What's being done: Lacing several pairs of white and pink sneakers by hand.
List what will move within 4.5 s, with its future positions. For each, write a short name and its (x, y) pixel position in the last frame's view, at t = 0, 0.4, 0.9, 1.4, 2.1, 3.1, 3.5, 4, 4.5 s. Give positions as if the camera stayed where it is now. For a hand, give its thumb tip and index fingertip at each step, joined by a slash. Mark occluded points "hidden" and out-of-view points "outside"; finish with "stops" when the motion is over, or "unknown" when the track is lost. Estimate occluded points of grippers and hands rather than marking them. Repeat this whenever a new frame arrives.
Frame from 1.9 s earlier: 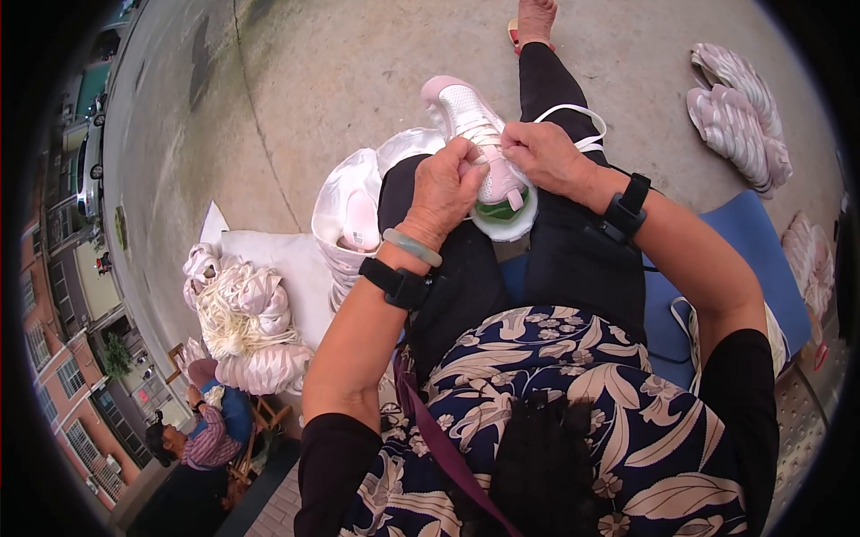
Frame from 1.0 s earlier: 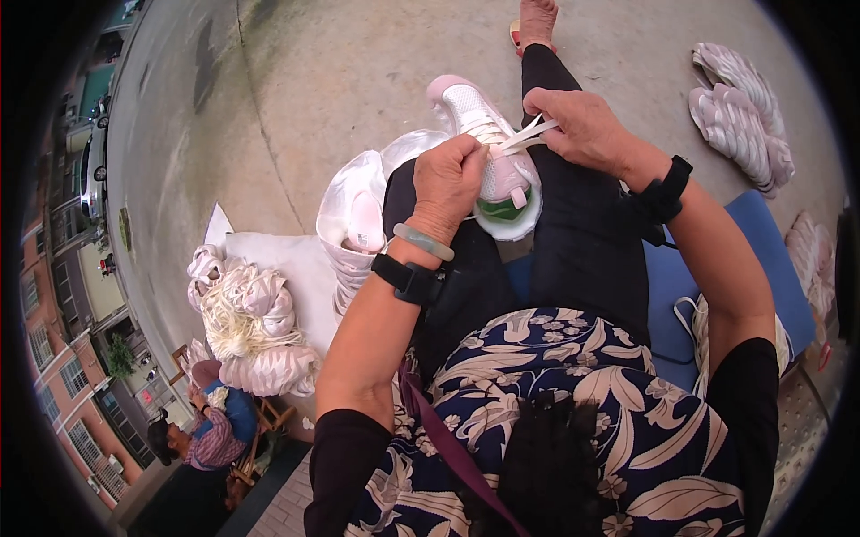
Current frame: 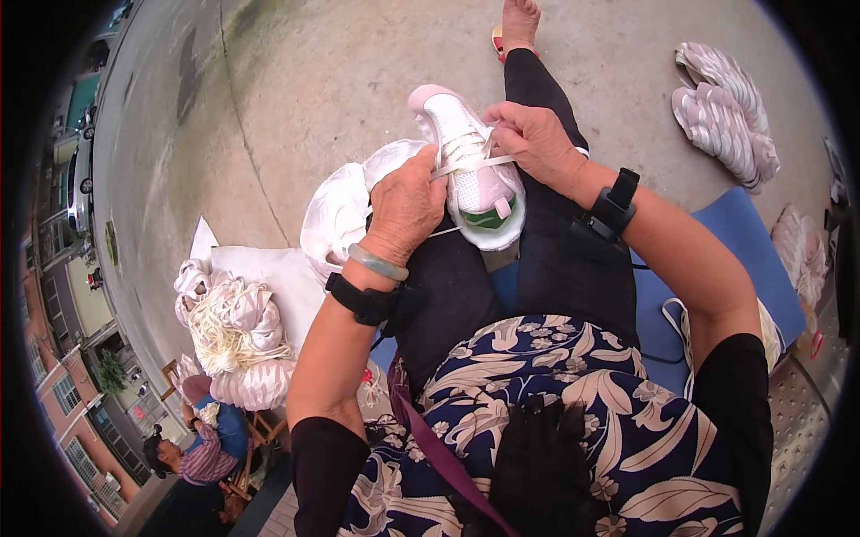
left hand: (442, 179)/(433, 152) (438, 181)/(434, 178) (364, 227)/(363, 233) (358, 239)/(354, 236) (265, 299)/(270, 306) (432, 169)/(437, 179) (428, 170)/(433, 183) (433, 183)/(434, 191) (432, 176)/(436, 186)
right hand: (497, 132)/(490, 127) (491, 138)/(496, 148) (522, 165)/(528, 160) (575, 157)/(569, 147) (708, 128)/(707, 138) (508, 157)/(512, 162) (503, 149)/(504, 147) (506, 154)/(511, 152) (499, 150)/(506, 148)

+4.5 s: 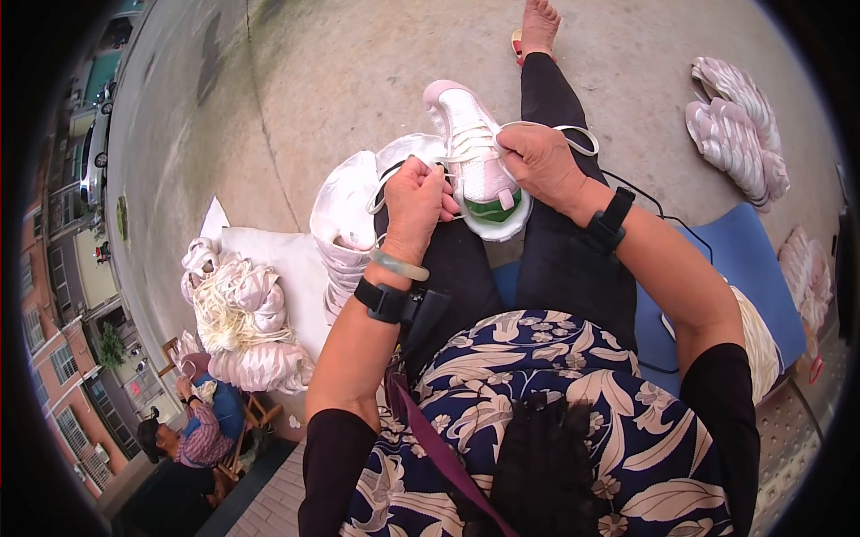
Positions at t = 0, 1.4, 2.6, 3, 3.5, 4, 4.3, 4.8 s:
white shoelace: (474, 152) (456, 154) (476, 157) (478, 159) (509, 148) (507, 146) (510, 150) (484, 162)
left hand: (441, 168)/(444, 178) (457, 182)/(450, 188) (437, 165)/(427, 159) (453, 157)/(454, 171) (495, 162)/(490, 157) (496, 170)/(494, 159) (500, 162)/(498, 154) (432, 202)/(433, 200)
right hand: (507, 147)/(513, 145) (468, 178)/(470, 173) (598, 187)/(598, 167) (529, 193)/(527, 153) (518, 182)/(521, 151) (514, 176)/(517, 163) (519, 176)/(520, 163) (519, 182)/(514, 160)

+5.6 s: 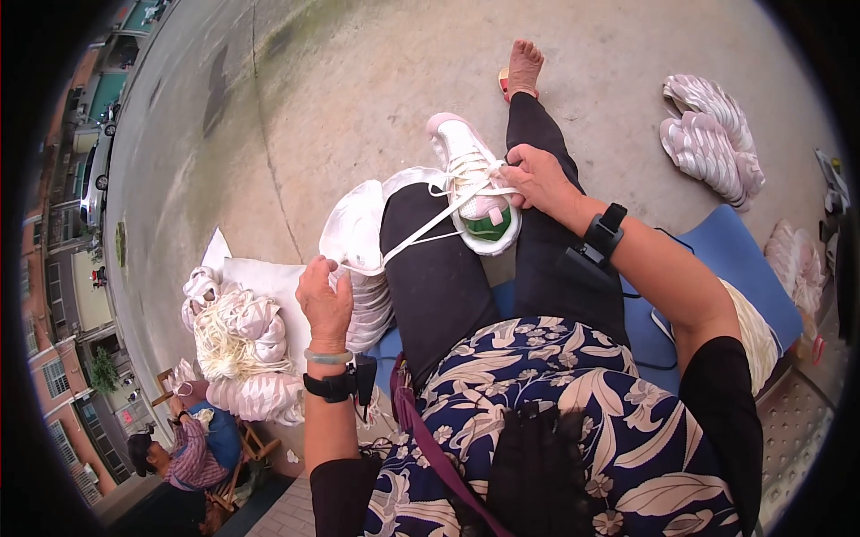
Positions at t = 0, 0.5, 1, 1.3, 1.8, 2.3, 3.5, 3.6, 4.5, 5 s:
left hand: (343, 277)/(335, 266) (429, 232)/(426, 211) (427, 218)/(425, 219) (384, 235)/(380, 237) (369, 252)/(362, 255) (511, 229)/(501, 218) (502, 206)/(501, 195) (501, 205)/(500, 195) (497, 195)/(503, 198) (440, 260)/(442, 268)
right hand: (500, 170)/(503, 169) (501, 176)/(504, 173) (543, 195)/(544, 192) (620, 177)/(616, 176) (640, 158)/(646, 161) (557, 211)/(559, 215) (511, 175)/(508, 177) (510, 176)/(508, 178) (505, 179)/(503, 184) (515, 171)/(510, 176)

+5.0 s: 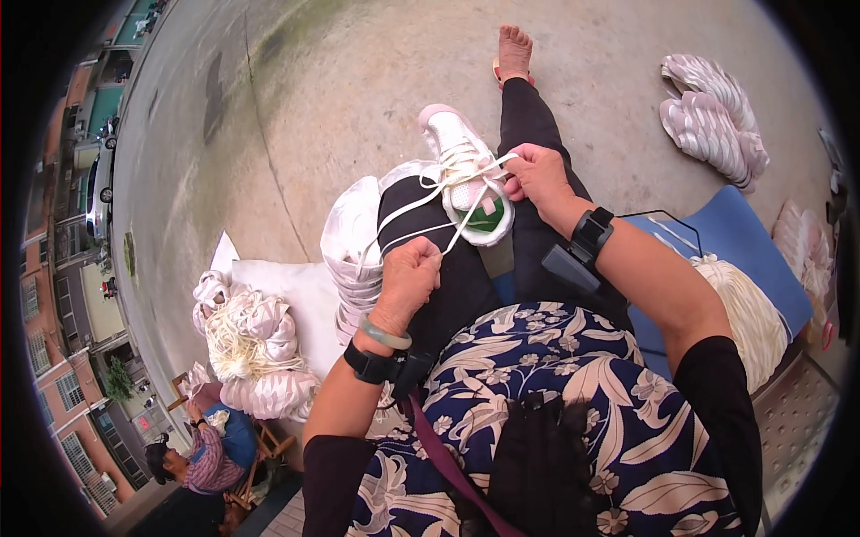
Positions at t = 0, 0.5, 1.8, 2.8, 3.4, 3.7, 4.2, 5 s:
white shoelace: (474, 172) (471, 170) (464, 166) (457, 170) (466, 164) stops
left hand: (438, 253)/(440, 260) (429, 209)/(425, 198) (398, 183)/(411, 192) (447, 199)/(449, 206) (439, 191)/(444, 199) (442, 193)/(448, 199) (440, 185)/(449, 196) (448, 191)/(452, 196)
right hand: (509, 159)/(505, 165) (520, 161)/(523, 159) (462, 199)/(468, 205) (457, 198)/(461, 212) (467, 197)/(478, 200) (466, 199)/(476, 199) (469, 196)/(462, 194) (460, 194)/(455, 198)

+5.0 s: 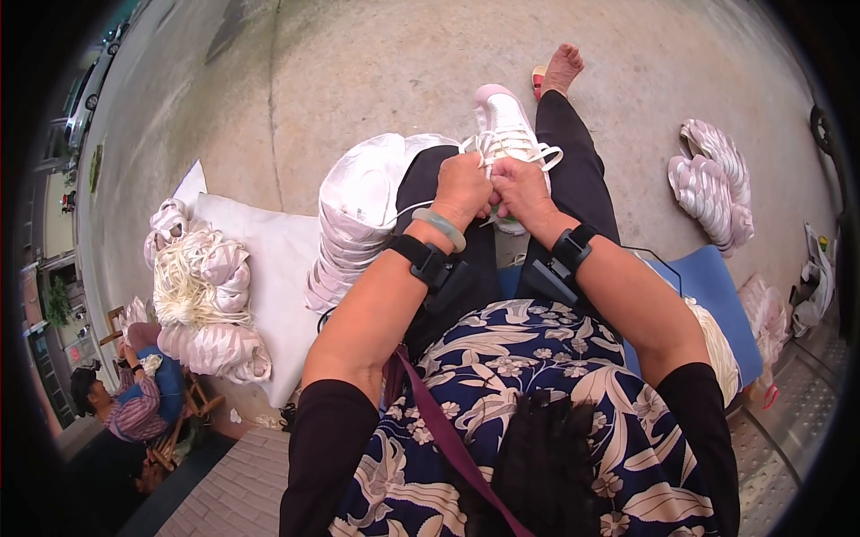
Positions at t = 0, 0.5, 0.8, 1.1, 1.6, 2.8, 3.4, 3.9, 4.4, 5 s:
white and pink sneaker upper: (363, 181) (363, 181) (363, 181) (363, 181) (403, 169) (370, 176) (390, 165) (375, 188) (284, 139) (425, 73)
left hand: (484, 173)/(487, 180) (473, 173)/(474, 177) (414, 164)/(413, 160) (345, 180)/(336, 171) (341, 182)/(346, 164) (349, 190)/(363, 163) (350, 185)/(365, 165) (342, 186)/(341, 181) (290, 204)/(291, 213) (376, 62)/(373, 69)
right hand: (492, 180)/(486, 183) (584, 214)/(584, 222) (591, 214)/(592, 221) (601, 199)/(598, 207) (580, 204)/(579, 208) (586, 206)/(585, 213) (579, 199)/(578, 202) (580, 204)/(578, 208) (594, 200)/(592, 207) (547, 196)/(555, 189)

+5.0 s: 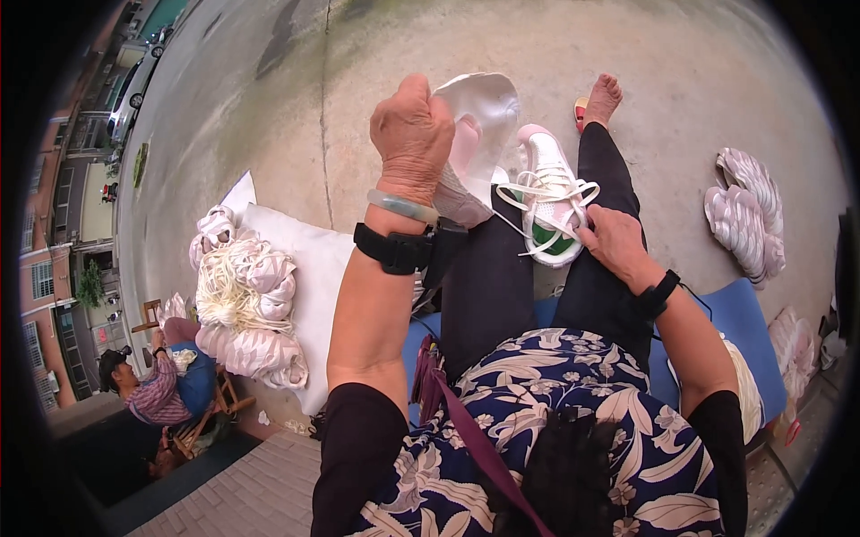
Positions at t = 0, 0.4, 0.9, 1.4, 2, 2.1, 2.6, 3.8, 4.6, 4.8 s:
white and pink sneaker upper: (552, 189) (548, 187) (532, 148) (542, 151) (551, 183) (551, 187) (557, 209) hidden hidden hidden
white and pink sneaker upper: (470, 145) (502, 168) (551, 217) (563, 223) (545, 200) (548, 201) (526, 197) (548, 204) stops
left hand: (424, 101)/(422, 108) (475, 134)/(473, 146) (512, 222)/(497, 194) (524, 285)/(526, 274) (540, 273)/(536, 257) (540, 276)/(534, 261) (532, 279)/(525, 268) (516, 245)/(514, 218) (536, 234)/(527, 221) (538, 237)/(529, 225)
right hand: (583, 230)/(591, 223) (587, 225)/(593, 224) (575, 229)/(582, 227) (580, 221)/(580, 213) (597, 190)/(590, 195) (585, 171)/(579, 174) (548, 161)/(539, 157) (563, 167)/(549, 159) (586, 236)/(592, 225) (584, 239)/(589, 225)

